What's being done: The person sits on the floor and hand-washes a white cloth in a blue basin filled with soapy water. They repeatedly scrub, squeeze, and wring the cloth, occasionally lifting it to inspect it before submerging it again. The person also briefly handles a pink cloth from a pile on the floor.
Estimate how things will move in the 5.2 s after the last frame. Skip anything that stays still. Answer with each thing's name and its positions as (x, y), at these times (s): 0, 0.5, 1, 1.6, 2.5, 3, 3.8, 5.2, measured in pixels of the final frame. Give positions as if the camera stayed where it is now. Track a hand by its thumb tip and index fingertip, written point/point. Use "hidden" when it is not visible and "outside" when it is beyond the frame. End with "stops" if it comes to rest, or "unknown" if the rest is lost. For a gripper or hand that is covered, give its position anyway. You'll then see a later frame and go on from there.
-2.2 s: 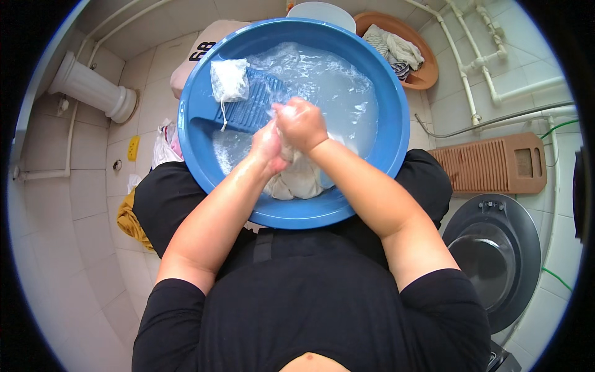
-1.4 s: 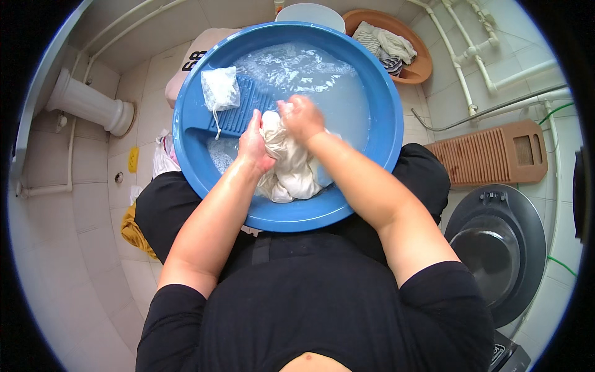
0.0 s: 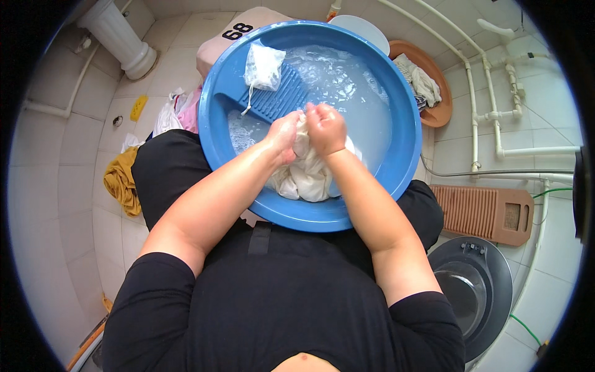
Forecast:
white garment with light blue patch: (310, 167) (313, 154) (313, 171) (314, 170) (315, 149) (322, 168) (316, 171) (318, 163)
left hand: (302, 110)/(309, 118) (294, 108)/(287, 104) (295, 111)/(309, 116) (302, 113)/(313, 120) (291, 100)/(295, 101) (318, 150)/(317, 142) (319, 139)/(306, 138) (295, 109)/(298, 122)
right hand: (307, 109)/(313, 118) (321, 122)/(330, 125) (289, 123)/(295, 126) (301, 119)/(306, 127) (343, 124)/(348, 123) (352, 158)/(352, 143) (345, 158)/(345, 146) (285, 142)/(290, 144)

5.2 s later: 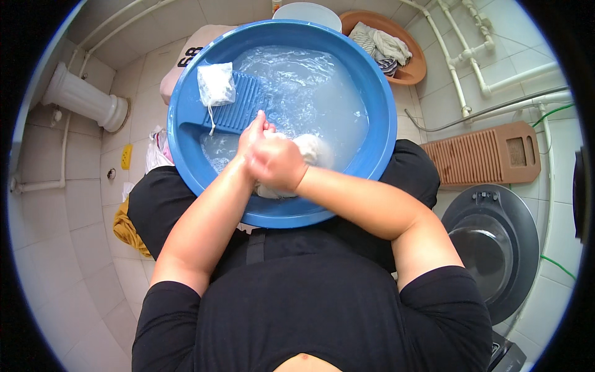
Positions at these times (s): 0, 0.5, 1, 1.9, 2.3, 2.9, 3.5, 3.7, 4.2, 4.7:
white garment with light blue patch: (296, 158) (283, 151) (283, 151) (285, 151) (287, 158) (282, 151) (281, 171) (284, 171) (282, 151) (272, 154)
left hand: (259, 113)/(265, 125) (265, 119)/(256, 116) (255, 112)/(271, 113) (277, 118)/(273, 115) (297, 141)/(296, 126) (272, 125)/(275, 121) (262, 115)/(276, 117) (269, 114)/(282, 115) (263, 111)/(267, 113) (254, 107)/(270, 112)
right hand: (254, 149)/(261, 149) (298, 119)/(306, 117) (248, 159)/(250, 135) (305, 102)/(310, 107) (297, 110)/(294, 121) (305, 126)/(320, 119) (256, 145)/(265, 138) (263, 129)/(273, 129) (299, 110)/(313, 116) (243, 162)/(251, 150)

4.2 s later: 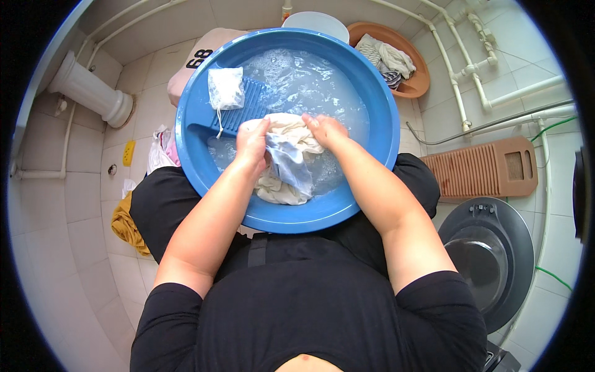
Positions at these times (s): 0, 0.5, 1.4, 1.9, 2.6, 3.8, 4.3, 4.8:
left hand: (270, 118)/(274, 121) (262, 113)/(277, 120) (262, 119)/(255, 116) (260, 116)/(277, 118) (277, 122)/(287, 123) (274, 123)/(292, 126) (263, 118)/(269, 120) (281, 122)/(293, 125)
right hand: (305, 120)/(318, 126) (250, 167)/(259, 156) (300, 126)/(309, 125) (248, 171)/(258, 159) (306, 109)/(313, 116) (288, 117)/(293, 122) (295, 128)/(305, 122) (280, 131)/(287, 131)

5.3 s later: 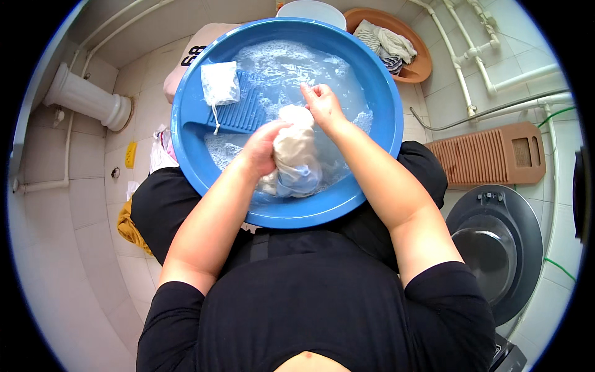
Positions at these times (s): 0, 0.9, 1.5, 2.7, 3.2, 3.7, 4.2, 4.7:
white garment with light blue patch: (296, 153) (292, 159) (285, 143) (291, 154) (285, 147) (291, 159) (290, 147) (287, 140)
left hand: (284, 118)/(303, 119) (286, 138)/(289, 108) (244, 107)/(260, 105) (263, 112)/(282, 114) (241, 106)/(255, 104) (272, 113)/(288, 116) (270, 111)/(286, 106) (253, 106)/(258, 108)
right hand: (299, 88)/(303, 98) (295, 126)/(294, 120) (308, 122)/(316, 109) (290, 103)/(298, 106) (278, 114)/(286, 108) (279, 116)/(287, 122) (291, 98)/(291, 104) (312, 100)/(317, 97)

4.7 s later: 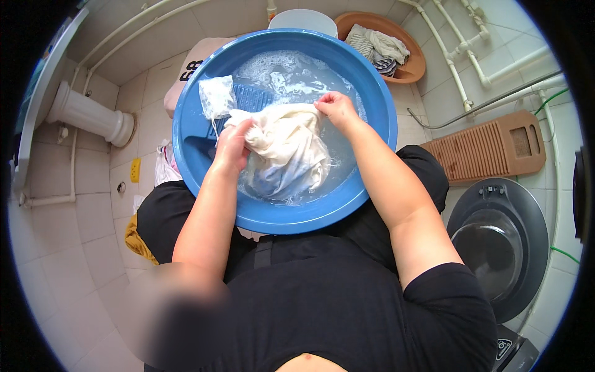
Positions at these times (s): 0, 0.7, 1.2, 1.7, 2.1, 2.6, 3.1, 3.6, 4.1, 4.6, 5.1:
white garment with light blue patch: (284, 149) (296, 156) (289, 149) (269, 153) (284, 170) (291, 153) (278, 160) (294, 161) (290, 154) (290, 155) (284, 175)
left hand: (249, 118)/(255, 119) (276, 147)/(278, 136) (256, 126)/(269, 125) (248, 117)/(263, 109) (265, 121)/(277, 127) (247, 117)/(273, 118) (244, 118)/(267, 120) (266, 131)/(274, 134) (252, 121)/(255, 115) (248, 119)/(263, 121) (265, 120)/(282, 124)
right hand: (307, 109)/(312, 105) (304, 112)/(303, 111) (307, 127)/(323, 114) (265, 161)/(251, 141) (261, 134)/(270, 135) (305, 105)/(317, 110) (251, 167)/(253, 154) (253, 160)/(261, 155) (302, 118)/(318, 119) (242, 189)/(251, 176) (261, 132)/(271, 135)

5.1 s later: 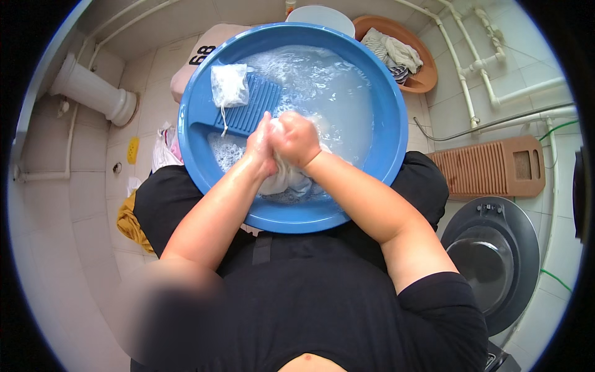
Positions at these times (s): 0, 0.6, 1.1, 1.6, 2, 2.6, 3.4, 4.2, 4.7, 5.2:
white garment with light blue patch: (290, 171) (295, 144) (302, 150) (295, 169) (297, 151) (296, 171) (295, 149) (313, 155) (296, 147) (306, 149)
left hand: (276, 114)/(293, 120) (252, 106)/(267, 103) (263, 112)/(282, 117) (273, 117)/(292, 121) (261, 118)/(263, 109) (276, 116)/(288, 118) (258, 113)/(259, 110) (280, 124)/(285, 124) (268, 116)/(266, 110) (257, 109)/(276, 108)
right hand: (272, 126)/(281, 129) (316, 119)/(328, 118) (250, 170)/(258, 163) (277, 123)/(284, 120) (303, 122)/(319, 119) (269, 137)/(277, 135) (309, 117)/(323, 118) (265, 137)/(276, 142) (311, 112)/(323, 113) (246, 171)/(254, 164)

